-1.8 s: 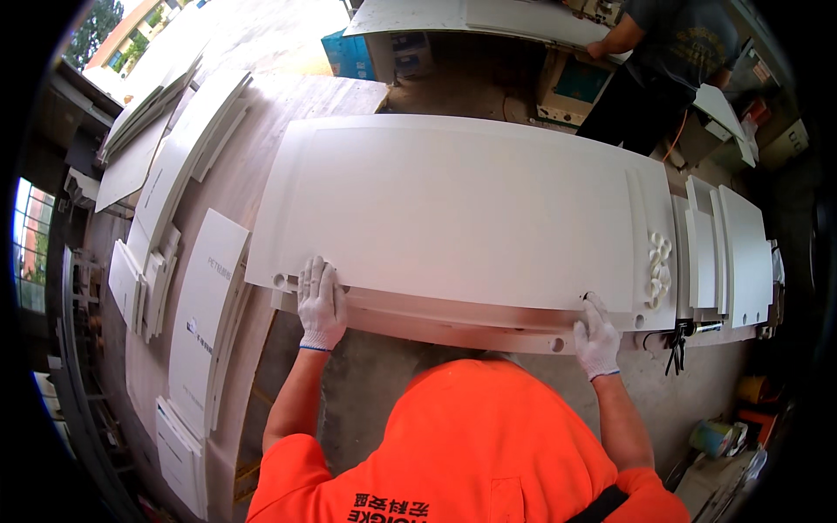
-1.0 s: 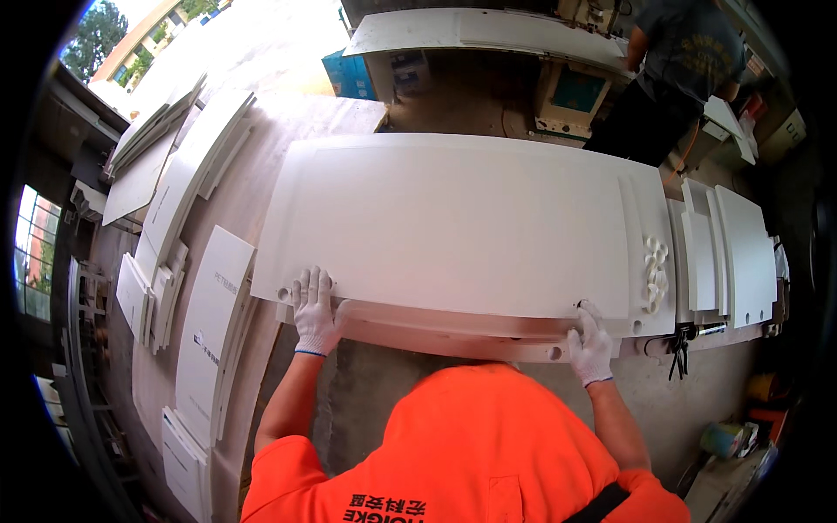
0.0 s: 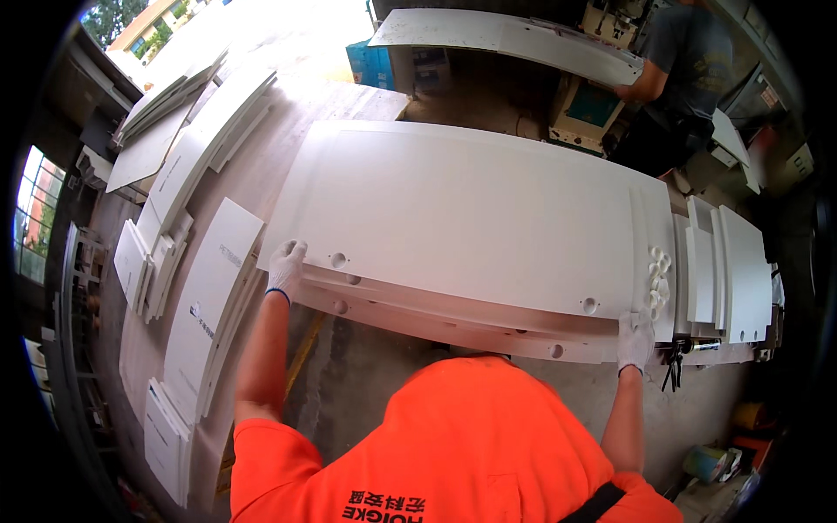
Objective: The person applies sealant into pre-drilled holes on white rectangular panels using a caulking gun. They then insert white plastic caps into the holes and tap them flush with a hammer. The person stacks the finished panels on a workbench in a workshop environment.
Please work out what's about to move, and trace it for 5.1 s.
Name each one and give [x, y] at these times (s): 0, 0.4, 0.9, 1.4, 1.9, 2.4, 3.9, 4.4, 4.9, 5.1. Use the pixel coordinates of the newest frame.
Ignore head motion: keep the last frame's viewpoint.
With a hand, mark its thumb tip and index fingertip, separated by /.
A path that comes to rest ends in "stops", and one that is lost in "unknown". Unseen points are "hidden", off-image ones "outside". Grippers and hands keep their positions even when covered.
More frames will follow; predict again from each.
long white drilled panel: [471, 209] [487, 230] [484, 228] [486, 229] [477, 227] [450, 291] stops
bunch of white plastic caps: [658, 280] [658, 280] [658, 280] [658, 280] [658, 280] hidden [645, 254] [648, 278] stops
left hand: [303, 241]/[300, 240] [290, 264]/[288, 266] [304, 265]/[287, 264] [294, 253]/[287, 258] [388, 279]/[365, 256] [566, 338]/[581, 314] [652, 309]/[642, 276] [651, 308]/[643, 276] [653, 322]/[656, 298] [653, 319]/[657, 302]
right hand: [623, 311]/[635, 305] [616, 312]/[628, 314] [621, 294]/[639, 297] [609, 310]/[631, 316] [633, 360]/[636, 356] [667, 202]/[663, 187] [630, 266]/[624, 248] [628, 218]/[622, 201] [662, 271]/[660, 261] [661, 271]/[659, 261]

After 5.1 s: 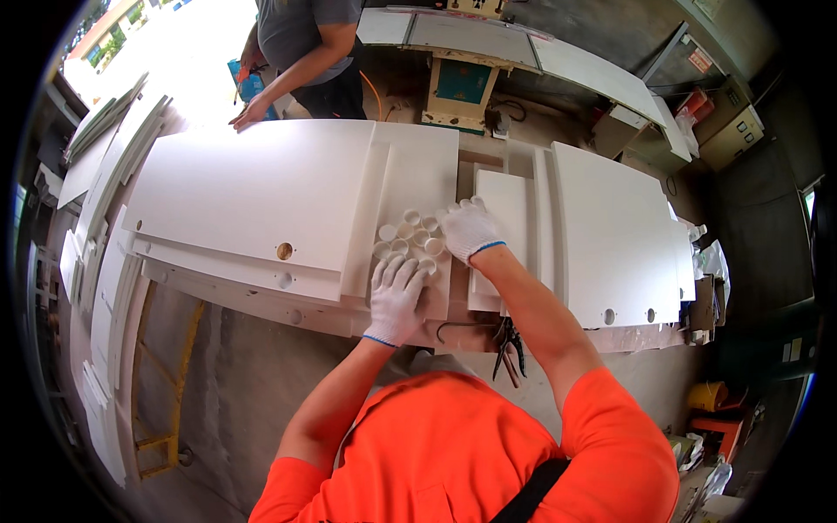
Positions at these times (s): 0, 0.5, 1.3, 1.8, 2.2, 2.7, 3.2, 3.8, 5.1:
small white plastic insert strip: hidden hidden hidden [368, 349] [352, 356] [336, 349] [292, 280] [297, 272] [296, 281]
wooden-handled hammer: [506, 363] [506, 363] [506, 363] [506, 363] [505, 353] [465, 358] [391, 394] [305, 330] [284, 307]
left hand: [425, 293]/[422, 271] [402, 292]/[403, 276] [342, 349]/[346, 339] [366, 347]/[373, 347] [351, 356]/[357, 358] [335, 350]/[339, 351] [285, 284]/[287, 281] [294, 280]/[296, 271] [288, 282]/[291, 280]
right hand: [447, 235]/[446, 224] [435, 263]/[428, 251] [417, 328]/[418, 326] [398, 365]/[400, 363] [494, 377]/[516, 364] [481, 391]/[483, 383] [398, 429]/[407, 423] [315, 367]/[331, 361] [311, 358]/[320, 332]

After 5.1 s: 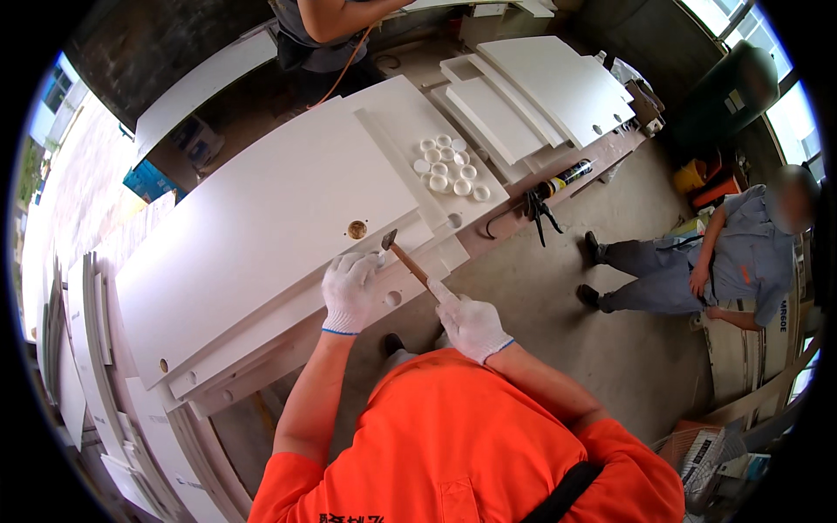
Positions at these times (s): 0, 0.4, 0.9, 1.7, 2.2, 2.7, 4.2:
small white plastic insert strip: [378, 258] [376, 257] [369, 258] [361, 267] [363, 268] [334, 252] [328, 233]
wooden-handled hammer: [409, 264] [411, 261] [408, 262] [389, 273] [391, 272] [386, 275] [362, 254]
left hand: [370, 266]/[374, 259] [370, 268]/[376, 261] [359, 268]/[359, 260] [351, 277]/[351, 271] [354, 276]/[353, 272] [329, 263]/[326, 255] [324, 242]/[322, 237]
right hand: [442, 311]/[435, 279] [440, 313]/[435, 279] [438, 313]/[431, 280] [427, 322]/[418, 289] [428, 321]/[419, 286] [427, 320]/[414, 290] [408, 296]/[392, 264]

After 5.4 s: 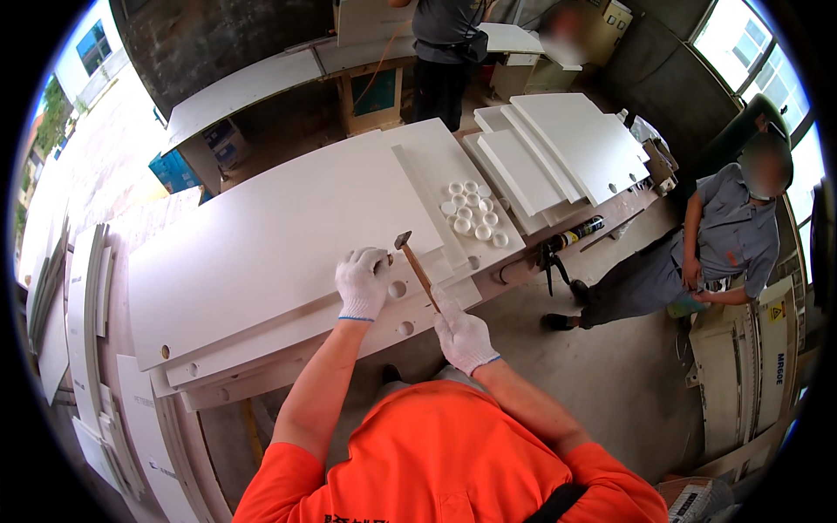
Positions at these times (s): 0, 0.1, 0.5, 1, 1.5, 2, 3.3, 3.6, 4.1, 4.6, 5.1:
small white plastic insert strip: hidden hidden hidden hidden [372, 261] [276, 325] [176, 345] [176, 346] [169, 349] [171, 349] [187, 356]
wooden-handled hammer: [417, 267] [419, 266] [413, 269] [412, 271] [416, 270] [415, 265] [189, 354] [178, 352] [185, 348] [169, 352] [162, 354]
left hand: [383, 258]/[383, 258] [383, 258]/[384, 257] [383, 260]/[385, 259] [383, 260]/[384, 256] [366, 269]/[364, 264] [271, 334]/[266, 327] [178, 349]/[175, 347] [177, 350]/[174, 348] [170, 350]/[168, 352] stops
right hand: [439, 320]/[437, 289] [439, 320]/[437, 290] [436, 322]/[434, 291] [436, 320]/[433, 289] [441, 316]/[437, 286] [425, 307]/[428, 286] [220, 380]/[201, 356] [212, 380]/[191, 357] [215, 374]/[197, 349] [197, 380]/[181, 355] [198, 385]/[176, 361]

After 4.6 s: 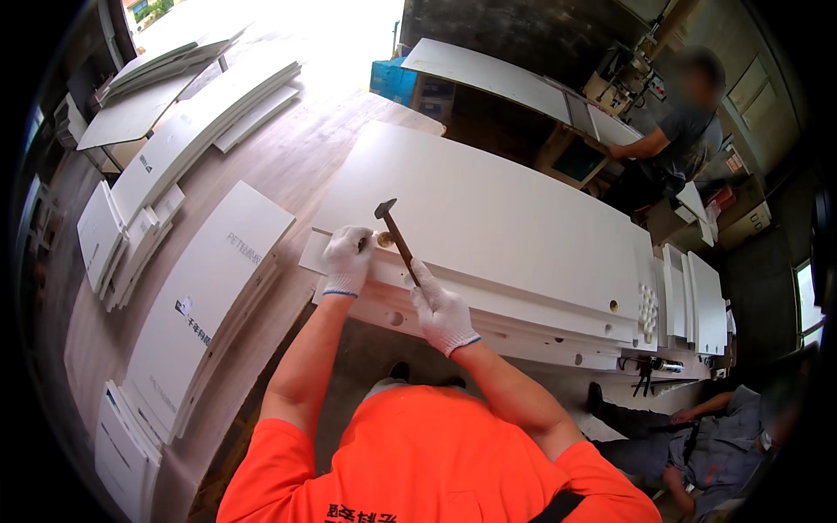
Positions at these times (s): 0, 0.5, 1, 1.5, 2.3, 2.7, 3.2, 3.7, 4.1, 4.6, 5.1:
white panel with brown holes: [488, 214] [488, 214] [488, 214] [488, 214] [488, 214] [488, 214] [488, 214] [488, 214] [488, 214] [501, 228] [511, 242]
small white plastic insert strip: [371, 237] [392, 259] [414, 281] hidden hidden [403, 274] [392, 268] [382, 263] hidden hidden hidden
wooden-handled hammer: [400, 243] [393, 240] [462, 286] [445, 302] [445, 304] [449, 298] [426, 295] [426, 296] [420, 290] [580, 299] [597, 319]
left hand: [368, 238]/[367, 233] [364, 239]/[361, 234] [411, 283]/[412, 279] [412, 280]/[414, 277] [412, 280]/[409, 277] [395, 275]/[393, 273] [392, 277]/[392, 275] [381, 268]/[382, 259] [362, 251]/[362, 245] [376, 276]/[366, 238] [349, 267]/[345, 257]
right hand: [414, 292]/[417, 257] [410, 297]/[414, 260] [462, 329]/[466, 322] [452, 337]/[460, 338] [450, 337]/[465, 339] [451, 334]/[466, 337] [435, 327]/[446, 329] [434, 327]/[447, 328] [428, 329]/[442, 328] [568, 324]/[586, 313] [590, 335]/[600, 327]

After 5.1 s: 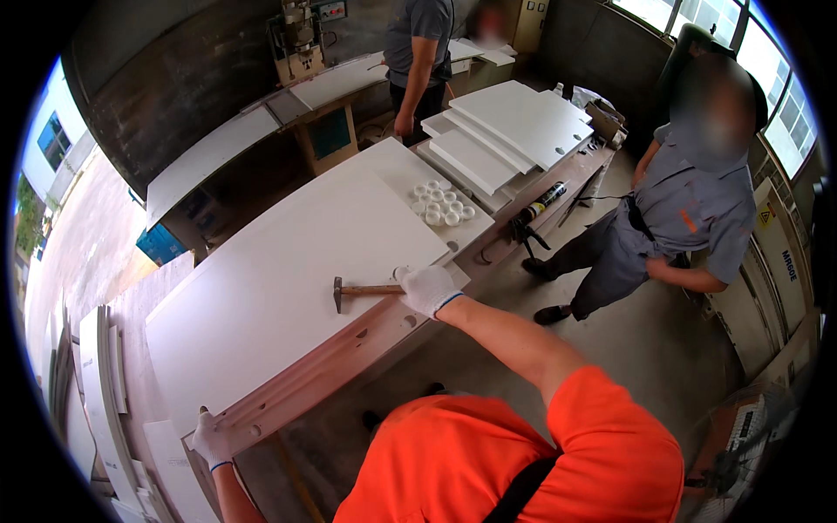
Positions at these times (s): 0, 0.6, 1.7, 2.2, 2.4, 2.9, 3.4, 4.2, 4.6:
wooden-handled hammer: [369, 290] [502, 273] [491, 275] stops
caulking gun with yellow cartridge: [524, 218] [524, 218] [583, 211] [589, 233] [561, 236] [545, 219] [536, 199] [260, 351] [235, 356]
left hand: [216, 420]/[209, 416] [430, 351]/[431, 348] [512, 295]/[513, 280] [535, 249]/[535, 225] [505, 256]/[502, 234] [494, 245]/[486, 224] [489, 234]/[475, 216] [242, 376]/[225, 371] [226, 376]/[208, 378]
right hand: [396, 296]/[402, 277] [508, 297]/[516, 299] [600, 247]/[599, 235] [636, 256]/[611, 241] [598, 256]/[586, 250] [588, 240]/[580, 231] [605, 179]/[566, 203] [302, 357]/[310, 355] [266, 367]/[278, 360]

